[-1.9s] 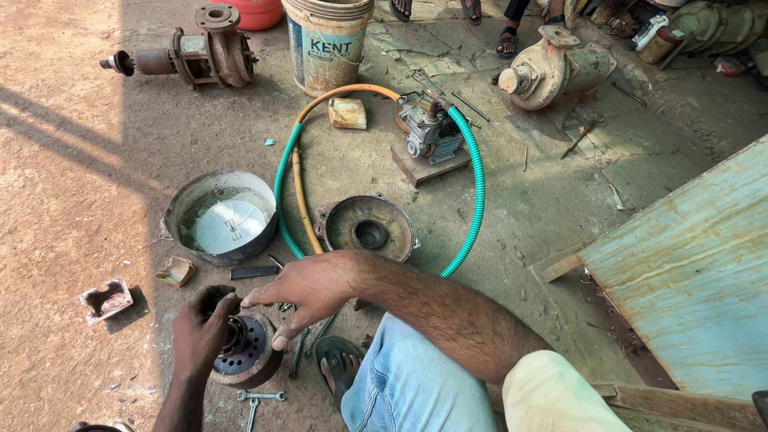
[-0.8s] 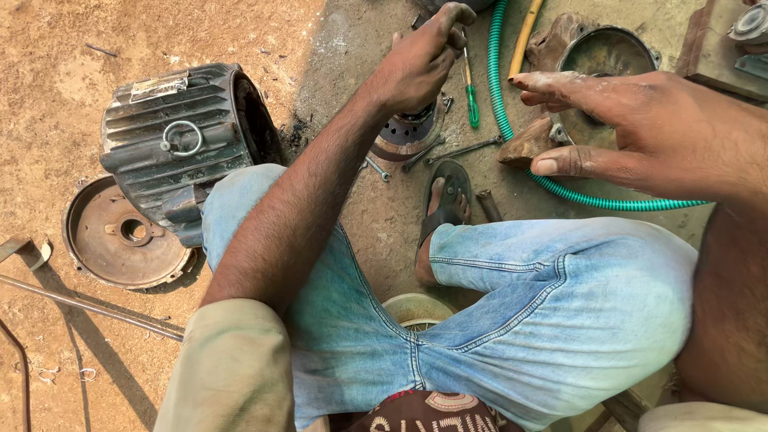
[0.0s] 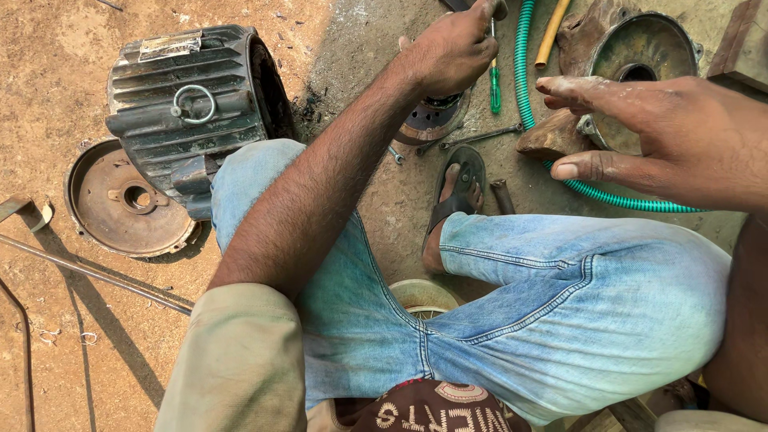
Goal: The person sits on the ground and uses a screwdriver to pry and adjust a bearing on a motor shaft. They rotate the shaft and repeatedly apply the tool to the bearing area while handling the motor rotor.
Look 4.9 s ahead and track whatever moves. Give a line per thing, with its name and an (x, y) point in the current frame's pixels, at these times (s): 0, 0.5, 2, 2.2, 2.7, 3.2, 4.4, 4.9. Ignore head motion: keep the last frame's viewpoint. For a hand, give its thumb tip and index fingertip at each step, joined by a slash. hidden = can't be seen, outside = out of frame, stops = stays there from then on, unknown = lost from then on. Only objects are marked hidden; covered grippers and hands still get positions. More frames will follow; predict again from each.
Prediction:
left hand: (493, 37)/(494, 6) (491, 51)/(496, 10) (488, 48)/(494, 11) (487, 46)/(493, 15) (490, 57)/(498, 34) (490, 51)/(501, 34) (485, 64)/(474, 77) (483, 69)/(480, 67)
right hand: (558, 179)/(548, 78) (483, 193)/(469, 132) (443, 180)/(412, 110) (450, 182)/(414, 110) (472, 181)/(434, 115) (491, 166)/(471, 116) (503, 150)/(511, 115) (497, 136)/(498, 103)

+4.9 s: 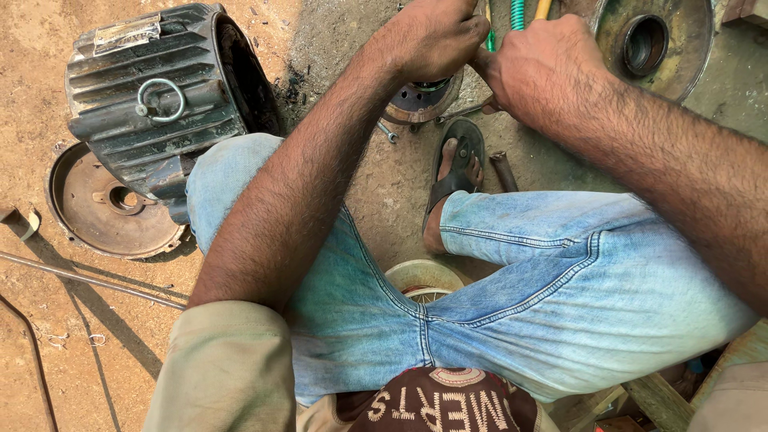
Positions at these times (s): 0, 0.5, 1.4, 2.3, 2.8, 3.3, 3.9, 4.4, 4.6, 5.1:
motor rotor with shaft and bearing: (420, 89) (416, 88) (414, 84) (493, 2) outside outside outside outside stops
left hand: (478, 25)/(473, 22) (476, 14)/(465, 31) outside/(447, 16) (504, 9)/outside outside outside outside stops
right hand: (497, 102)/(496, 64) (489, 144)/(475, 86) (497, 121)/(496, 58) (485, 30)/outside (488, 30)/outside (489, 44)/outside (476, 58)/outside (472, 38)/outside (475, 47)/outside (474, 73)/outside

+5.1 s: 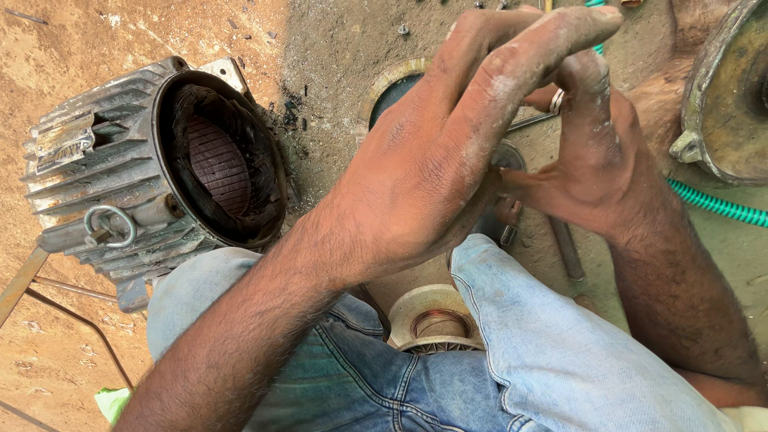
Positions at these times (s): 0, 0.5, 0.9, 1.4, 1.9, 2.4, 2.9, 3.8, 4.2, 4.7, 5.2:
green-handled screwdriver: (548, 6) (548, 6) (548, 6) (548, 6) (548, 6) (548, 6) (548, 6) (625, 84) (695, 383) outside outside
motor rotor with shaft and bearing: (415, 110) (421, 105) (440, 105) (489, 154) (323, 238) (348, 250) (485, 220) (409, 177) (398, 171) (389, 169) (382, 170)
left hand: (521, 141)/(615, 12) (509, 145)/(597, 18) (500, 153)/(585, 24) (438, 147)/(531, 61) (264, 220)/(283, 129) (312, 210)/(362, 105) (465, 180)/(614, 81) (486, 167)/(612, 70) (497, 146)/(582, 34) (510, 140)/(580, 33) (501, 138)/(571, 31)
right hand: (477, 172)/(544, 41) (539, 125)/(629, 26) (612, 65)/outside (531, 108)/(547, 75) (447, 167)/(453, 139) (483, 134)/(491, 117) (570, 156)/(568, 138) (612, 102)/(644, 76) outside outside outside

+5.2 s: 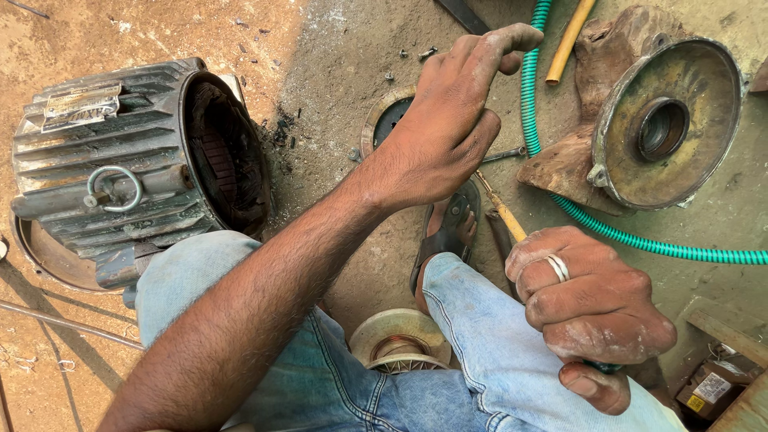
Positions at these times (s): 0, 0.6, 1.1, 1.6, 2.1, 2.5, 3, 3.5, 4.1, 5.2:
green-handled screwdriver: (522, 238) (516, 237) (514, 233) (519, 233) (520, 232) (504, 224) (569, 240) hidden hidden hidden
motor rotor with shaft and bearing: (400, 127) (399, 126) (398, 125) (400, 124) (399, 123) (399, 124) (400, 129) (358, 200) (330, 174) (352, 144)
left hand: (480, 112)/(527, 37) (484, 117)/(529, 42) (481, 112)/(529, 43) (483, 114)/(533, 40) (484, 118)/(532, 43) (479, 118)/(526, 42) (476, 129)/(523, 48) (362, 160)/(371, 74) (316, 108)/(324, 58) (372, 103)/(354, 90)
right hand: (564, 370)/(556, 339) (557, 377)/(547, 338) (557, 377)/(538, 334) (559, 376)/(545, 334) (563, 373)/(546, 331) (547, 353)/(540, 325) (558, 329)/(565, 300) (476, 299)/(486, 224) (707, 234)/(704, 208) (566, 162)/(542, 107)

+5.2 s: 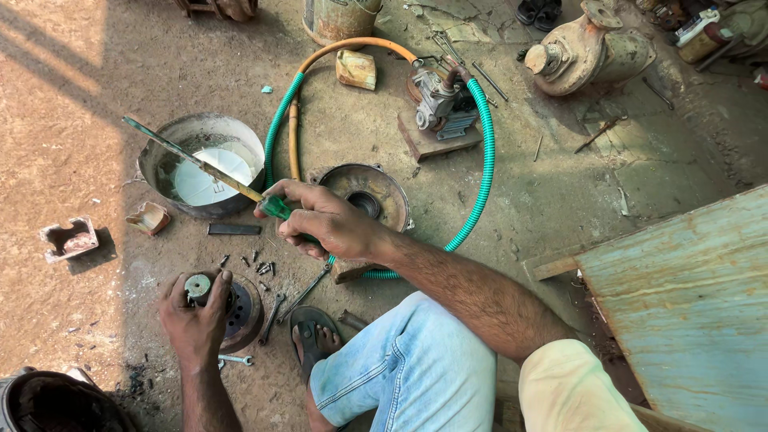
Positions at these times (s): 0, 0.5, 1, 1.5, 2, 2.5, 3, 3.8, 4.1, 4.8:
green-handled screwdriver: (240, 188) (298, 224) (290, 263) (287, 265) (282, 267) stops
motor rotor with shaft and bearing: (226, 310) (243, 277) (232, 283) (233, 278) (232, 278) (238, 279) (246, 276) stops
left hand: (225, 276)/(214, 277) (261, 279)/(223, 252) (260, 275)/(226, 247) (260, 266)/(220, 245) (263, 263)/(221, 248) (262, 261)/(225, 249) (269, 260)/(227, 250) (270, 254)/(225, 252) stops
right hand: (289, 230)/(267, 217) (317, 235)/(324, 219) (306, 275)/(306, 251) (310, 279)/(306, 257) (307, 282)/(316, 264) (307, 283)/(309, 269) (308, 281)/(313, 265) (306, 287)/(299, 265) (307, 283)/(296, 262) (309, 280)/(298, 261)

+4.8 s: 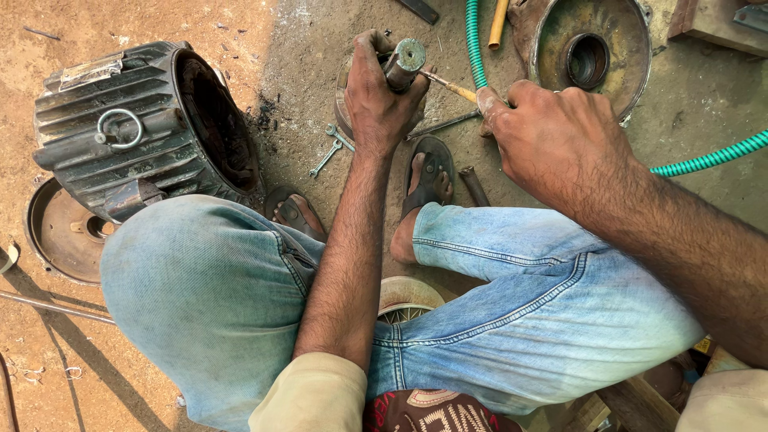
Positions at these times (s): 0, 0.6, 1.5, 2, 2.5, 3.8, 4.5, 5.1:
right hand: (501, 126)/(492, 95) (498, 129)/(503, 110) (504, 120)/(499, 96) (499, 126)/(493, 96) (503, 132)/(492, 95) (502, 130)/(493, 96) (501, 122)/(492, 94) (499, 121)/(488, 87)

